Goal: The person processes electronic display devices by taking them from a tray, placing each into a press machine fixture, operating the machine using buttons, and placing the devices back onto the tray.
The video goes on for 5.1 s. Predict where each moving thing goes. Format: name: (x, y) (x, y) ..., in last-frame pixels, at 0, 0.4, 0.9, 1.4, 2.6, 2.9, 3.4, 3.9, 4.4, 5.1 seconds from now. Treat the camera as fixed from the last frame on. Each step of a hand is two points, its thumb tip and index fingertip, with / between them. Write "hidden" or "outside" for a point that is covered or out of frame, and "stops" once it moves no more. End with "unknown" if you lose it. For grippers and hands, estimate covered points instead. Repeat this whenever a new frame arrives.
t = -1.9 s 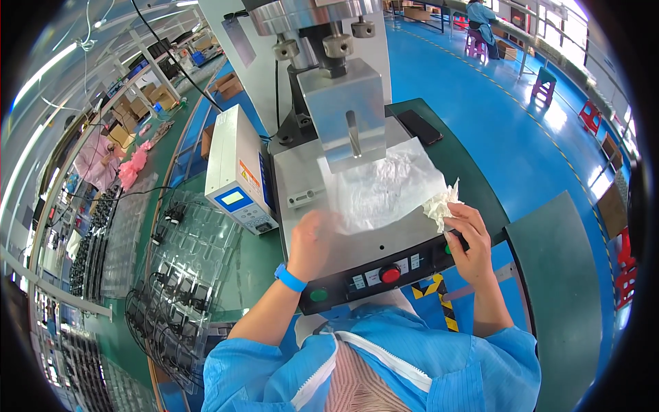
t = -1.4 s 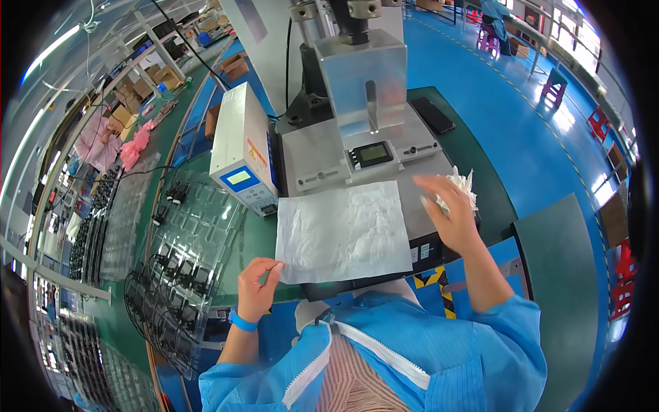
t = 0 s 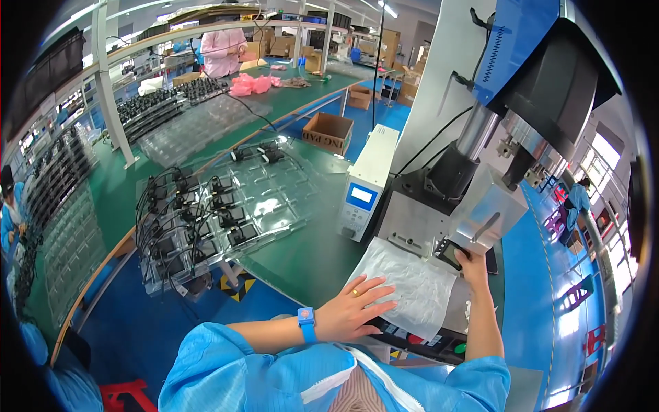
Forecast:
black display device with cable: (451, 253) (384, 333) (369, 326) (346, 296) (304, 254) (250, 208) (206, 162) hidden hidden hidden
black display device with cable: (241, 154) (241, 154) (241, 154) (241, 154) (241, 154) (241, 154) (241, 154) (241, 154) (237, 156) (238, 123)
left hand: (373, 329)/(395, 301) (381, 349)/(403, 311) (357, 355)/(367, 324) (346, 328)/(349, 295) (301, 267)/(303, 259) (255, 235)/(251, 217) (196, 172)/(196, 162) (211, 169)/(208, 166) (230, 165)/(225, 150) (239, 127)/(226, 128)
right hand: (455, 256)/(457, 251) (399, 336)/(399, 327) (385, 319)/(386, 307) (373, 311)/(369, 306) (490, 329)/(491, 317) (489, 333)/(492, 319) (494, 334)/(498, 320) (495, 336)/(502, 325) (496, 349)/(504, 337) (488, 344)/(499, 330)

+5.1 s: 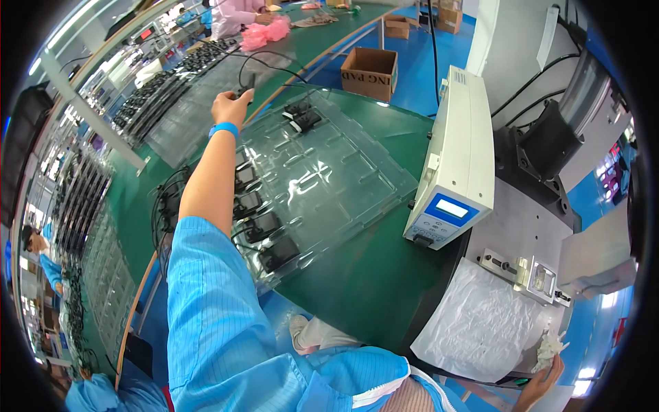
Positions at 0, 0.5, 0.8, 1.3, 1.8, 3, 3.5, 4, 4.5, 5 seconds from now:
black display device with cable: (245, 91) (257, 320) (423, 407) (478, 394) (481, 394) (469, 395) (470, 389) (467, 384) (465, 386) (457, 387)
left hand: (250, 93)/(235, 97) (235, 271)/(261, 241) outside/(417, 398) outside/(484, 384) (452, 400)/(491, 392) (452, 407)/(472, 377) (446, 411)/(475, 384) (460, 407)/(479, 387) (457, 399)/(476, 384) (457, 398)/(475, 385)
right hand: (544, 368)/(559, 354) (559, 367)/(565, 354) outside/(468, 404) (487, 410)/(493, 411) (492, 399)/(492, 401) (479, 401)/(490, 394) (479, 398)/(489, 396) (475, 398)/(483, 399) (465, 406)/(469, 402) (461, 406)/(463, 408)

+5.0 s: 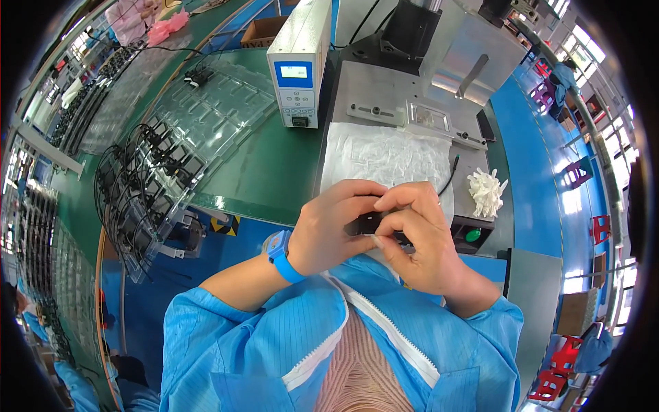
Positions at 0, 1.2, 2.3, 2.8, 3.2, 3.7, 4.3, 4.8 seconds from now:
translucent white plastic sheet: (388, 165) (388, 165) (388, 165) (388, 165) (388, 165) (388, 165) (425, 131) (438, 130)
black display device with cable: (373, 224) (388, 206) (398, 118) (414, 117) (413, 119) (419, 121) hidden hidden
left hand: (379, 236)/(384, 206) (367, 227)/(380, 195) (381, 132)/(395, 108) (407, 118)/(405, 99) (401, 124)/(406, 106) (409, 128)/(410, 111) (350, 132)/(349, 108) (349, 170)/(354, 146)
right hand: (383, 237)/(384, 234) (411, 224)/(410, 191) (426, 165)/(431, 148) (439, 190)/(440, 180) (438, 194)/(441, 184) (432, 189)/(432, 173) (462, 130)/(470, 112) (475, 148)/(476, 128)

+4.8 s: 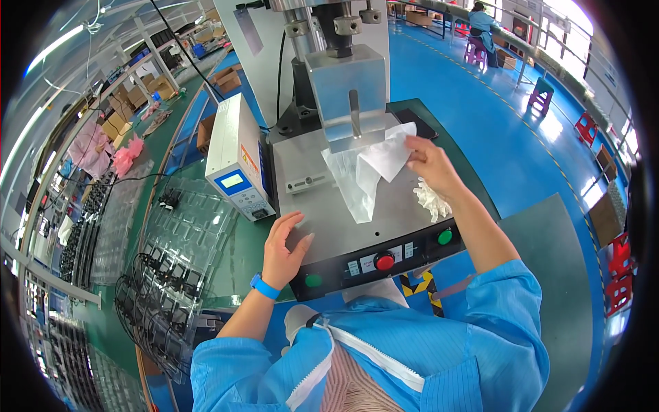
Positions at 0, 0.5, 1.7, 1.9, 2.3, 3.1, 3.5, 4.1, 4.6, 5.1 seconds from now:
translucent white plastic sheet: (369, 167) (382, 171) (382, 171) (382, 173) (341, 215) (318, 237) stops
black display device with cable: hidden hidden hidden hidden (356, 160) (360, 158) (373, 137) (375, 135) (328, 310) (274, 313)
left hand: (310, 239)/(304, 218) (316, 283)/(301, 241) (371, 212)/(374, 202) (365, 203)/(374, 203) (293, 257)/(301, 256) (325, 281)/(318, 260) (319, 288)/(307, 277) (315, 293)/(305, 282) (318, 307)/(286, 278) (308, 331)/(295, 294)
right hand: (413, 160)/(407, 141) (455, 225)/(465, 180) (461, 217)/(458, 200) (457, 214)/(454, 198) (428, 225)/(420, 210) (367, 162)/(364, 152) (366, 123)/(370, 122) (377, 118)/(377, 123) (362, 273)/(354, 260) (313, 276)/(295, 267)

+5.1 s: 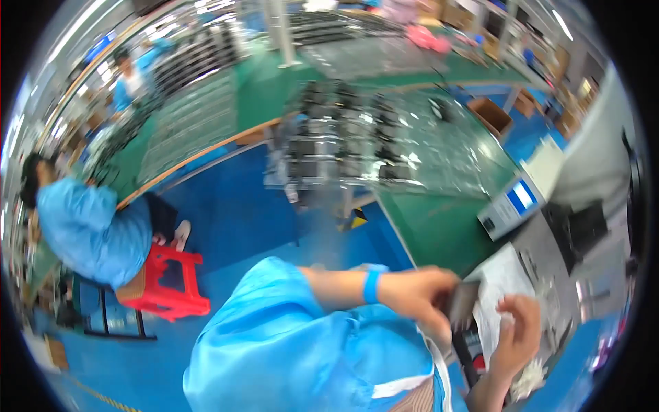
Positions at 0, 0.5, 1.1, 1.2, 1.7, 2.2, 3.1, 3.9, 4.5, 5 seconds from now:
black display device with cable: (460, 304) (449, 273) (445, 281) (446, 267) (428, 235) (435, 239) (460, 284) (455, 288) stops
left hand: (442, 337)/(462, 304) (428, 317)/(454, 271) (432, 317)/(456, 273) (438, 298)/(454, 256) (430, 258)/(435, 229) (432, 263)/(441, 237) (444, 315)/(460, 282) (441, 330)/(457, 284) (440, 330)/(458, 290) (440, 330)/(457, 291)
right hand: (496, 319)/(503, 302) (466, 299)/(468, 290) (452, 313)/(455, 309) (438, 325)/(441, 321) (493, 360)/(499, 351) (527, 390)/(539, 377) (447, 319)/(452, 317) (450, 322)/(456, 319) (454, 325)/(459, 315) (452, 323)/(455, 320)

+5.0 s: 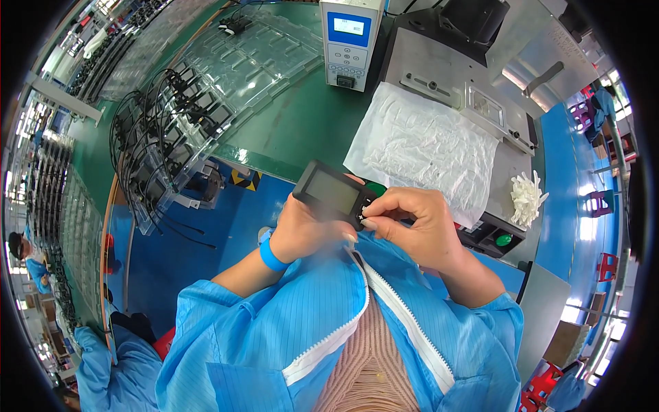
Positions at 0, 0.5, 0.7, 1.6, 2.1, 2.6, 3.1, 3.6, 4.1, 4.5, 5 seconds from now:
black display device with cable: (335, 196) (334, 195) (335, 195) (328, 194) (266, 157) (202, 67) (164, 63) hidden hidden hidden hidden
black display device with cable: (235, 24) (235, 24) (235, 24) (235, 24) (235, 24) (235, 24) (235, 24) (235, 24) (235, 24) outside (106, 273)
left hand: (359, 242)/(354, 182) (359, 242)/(352, 182) (362, 243)/(353, 181) (357, 241)/(348, 180) (287, 200)/(270, 164) (196, 93)/(183, 78) (155, 76)/(152, 70) (203, 42)/(193, 39) (239, 37)/(229, 29) (230, 20)/(224, 11) (165, 235)/(203, 190)
right hand: (371, 223)/(372, 217) (371, 224)/(370, 217) (371, 225)/(370, 218) (380, 223)/(379, 223) (404, 236)/(395, 239) (396, 240)/(395, 240) (389, 236)/(395, 235) (391, 244)/(401, 246) (390, 253)/(399, 249) (383, 249)/(393, 235) (388, 257)/(376, 240)

